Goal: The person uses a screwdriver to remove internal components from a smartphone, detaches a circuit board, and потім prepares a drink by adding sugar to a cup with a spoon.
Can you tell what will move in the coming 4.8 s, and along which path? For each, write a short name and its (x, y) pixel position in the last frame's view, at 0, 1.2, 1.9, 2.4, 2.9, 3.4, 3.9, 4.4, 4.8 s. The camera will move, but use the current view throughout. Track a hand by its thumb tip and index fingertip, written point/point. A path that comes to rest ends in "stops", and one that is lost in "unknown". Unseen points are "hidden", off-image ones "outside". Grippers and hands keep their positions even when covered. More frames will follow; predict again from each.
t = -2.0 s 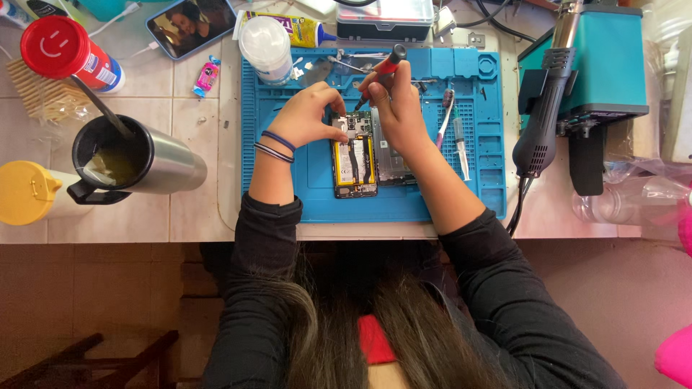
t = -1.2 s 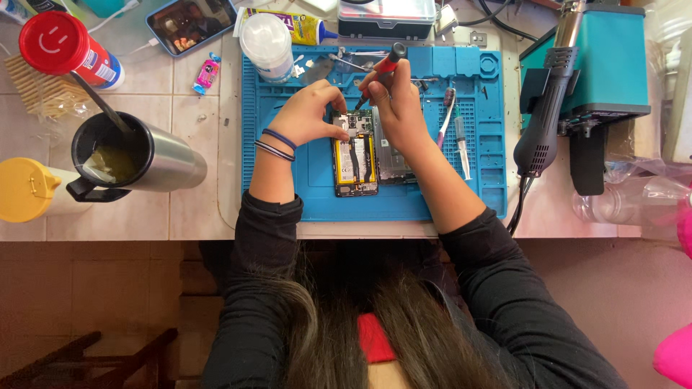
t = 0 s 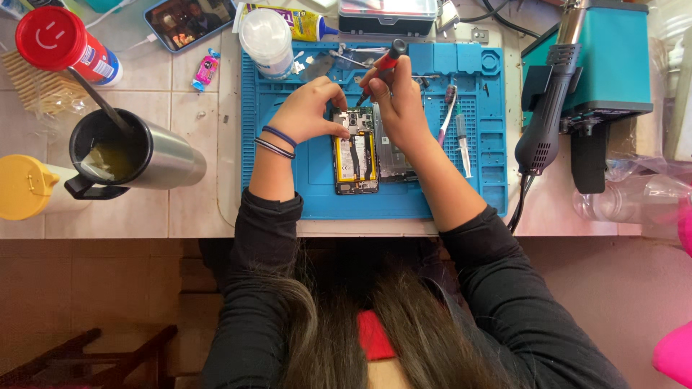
left hand: (349, 137)/(343, 111) (348, 136)/(343, 111) (349, 138)/(344, 111) (349, 137)/(344, 111) (349, 138)/(344, 111) (349, 137)/(344, 111) (349, 138)/(344, 111) (349, 137)/(344, 111) (349, 101)/(347, 102)

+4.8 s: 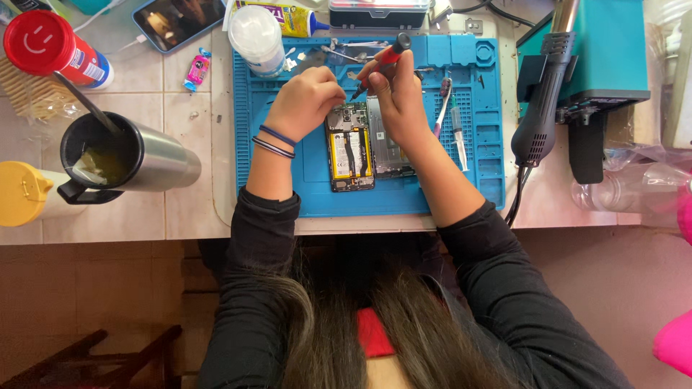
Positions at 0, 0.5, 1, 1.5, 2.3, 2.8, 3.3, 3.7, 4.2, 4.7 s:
red and black screwdriver: (381, 65) (383, 65) (406, 55) (645, 174) (618, 208) (623, 208) (530, 146) (410, 80) (424, 81) (405, 87)
small silver metal bracket: (344, 120) (344, 120) (344, 120) (344, 120) (344, 120) (344, 120) (344, 120) (343, 117) (331, 113) (292, 91)
left hand: (343, 97)/(340, 98) (345, 101)/(339, 107) (341, 88)/(341, 90) (449, 137)/(446, 141) (498, 147)/(489, 146) (502, 144)/(492, 146) (342, 111)/(350, 97) (340, 127)/(346, 108) (322, 110)/(334, 102) (284, 97)/(283, 97)
right hand: (373, 72)/(377, 65) (377, 72)/(379, 64) (396, 60)/(397, 53) (648, 172)/(653, 169) (633, 214)/(633, 213) (639, 215)/(638, 213) (534, 142)/(549, 144) (400, 83)/(404, 71) (417, 81)/(423, 68) (392, 88)/(396, 77)

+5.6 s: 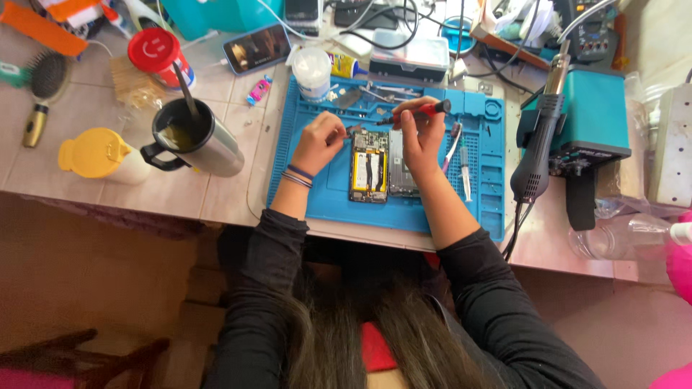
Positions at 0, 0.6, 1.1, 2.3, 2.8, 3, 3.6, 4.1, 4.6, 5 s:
red and black screwdriver: (416, 112) (416, 112) (417, 112) (416, 111) (417, 111) (418, 111) (418, 101) (400, 121) (400, 125) (395, 115)
small silver metal bracket: (353, 131) (343, 129) (335, 127) (337, 125) (337, 125) (338, 125) (336, 119) stops
left hand: (340, 134)/(341, 136) (313, 119)/(317, 125) (326, 123)/(323, 134) (321, 129)/(331, 134) (318, 128)/(333, 131) (318, 130)/(333, 131) (341, 130)/(345, 125) (365, 162)/(368, 144) (368, 149)/(372, 140) (354, 135)/(356, 129)
right hand: (404, 111)/(412, 102) (406, 109)/(413, 100) (405, 109)/(413, 99) (405, 109)/(412, 99) (406, 108)/(412, 99) (407, 108)/(413, 98) (410, 96)/(436, 68) (389, 135)/(402, 115) (389, 137)/(404, 118) (381, 145)/(387, 134)

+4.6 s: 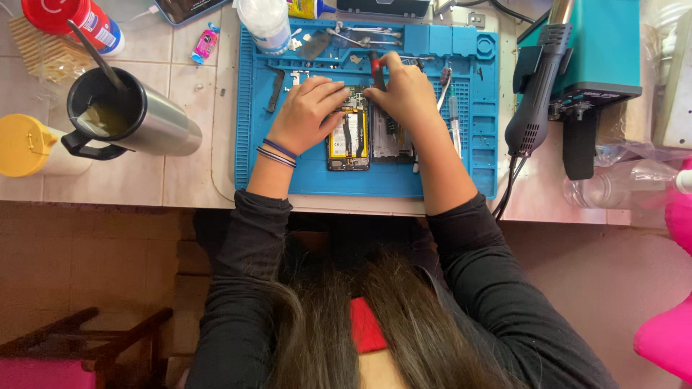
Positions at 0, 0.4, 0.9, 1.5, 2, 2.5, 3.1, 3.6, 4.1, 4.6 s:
left hand: (343, 112)/(346, 100) (324, 97)/(326, 89) (323, 96)/(325, 93) (334, 118)/(333, 111) (343, 141)/(331, 116) (342, 138)/(327, 124) (342, 142)/(342, 115) (342, 144)/(341, 121) (344, 140)/(338, 119) (347, 147)/(332, 116)
right hand: (367, 94)/(383, 68) (358, 106)/(363, 93) (362, 109)/(361, 99) (360, 105)/(351, 97) (360, 104)/(351, 101) (353, 99)/(350, 99) (358, 132)/(349, 103) (359, 112)/(350, 97) (349, 121)/(345, 111) (344, 136)/(346, 117)

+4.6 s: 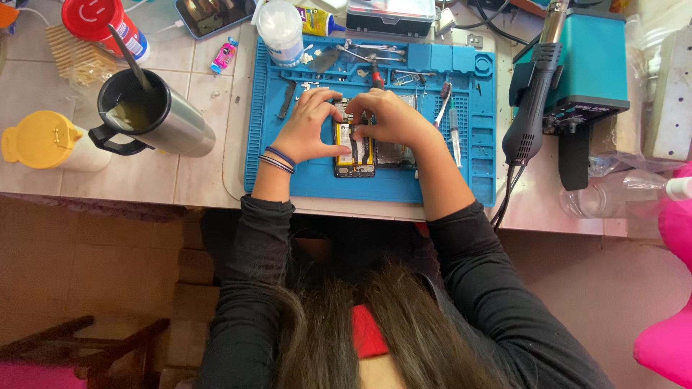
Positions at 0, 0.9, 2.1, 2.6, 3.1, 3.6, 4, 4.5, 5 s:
left hand: (352, 150)/(339, 121) (347, 168)/(340, 100) (348, 174)/(328, 85) (348, 174)/(330, 86) (349, 174)/(327, 83) (346, 172)/(328, 85) (347, 171)/(328, 84) (346, 170)/(327, 84) (349, 172)/(321, 80)
right hand: (351, 138)/(352, 120) (348, 108)/(351, 116) (353, 117)/(347, 89) (349, 119)/(345, 95) (344, 97)/(342, 93) (367, 94)/(361, 92) (359, 98)/(357, 94) (359, 100)/(340, 95) (339, 101)/(332, 96)

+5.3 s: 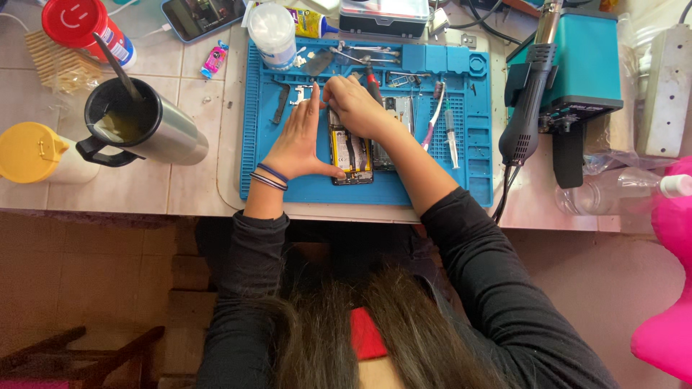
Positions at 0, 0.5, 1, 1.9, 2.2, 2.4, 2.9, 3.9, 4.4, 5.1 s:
opened smartphone with yellow-edged battery: (350, 144) (353, 144) (354, 144) (349, 141) (352, 144) (349, 141) (345, 132) (344, 131) stops
small dark circuit board: hidden hidden hidden hidden hidden hidden (349, 102) (350, 98) (353, 96) (355, 88)
left hand: (348, 183)/(316, 86) (349, 178)/(317, 87) (346, 177)/(327, 92) (339, 128)/(291, 79) (343, 131)/(303, 82) (344, 129)/(313, 79) (338, 124)/(327, 90) (338, 123)/(331, 100) (337, 122)/(334, 100) (340, 116)/(334, 95)
right hand: (332, 103)/(327, 100) (331, 97)/(331, 99) (333, 90)/(334, 94) (328, 88)/(331, 85) (323, 98)/(334, 91) (326, 85)/(335, 85) (349, 116)/(348, 90) (371, 101)/(361, 79) (372, 91)/(369, 71) (373, 80)/(381, 64)

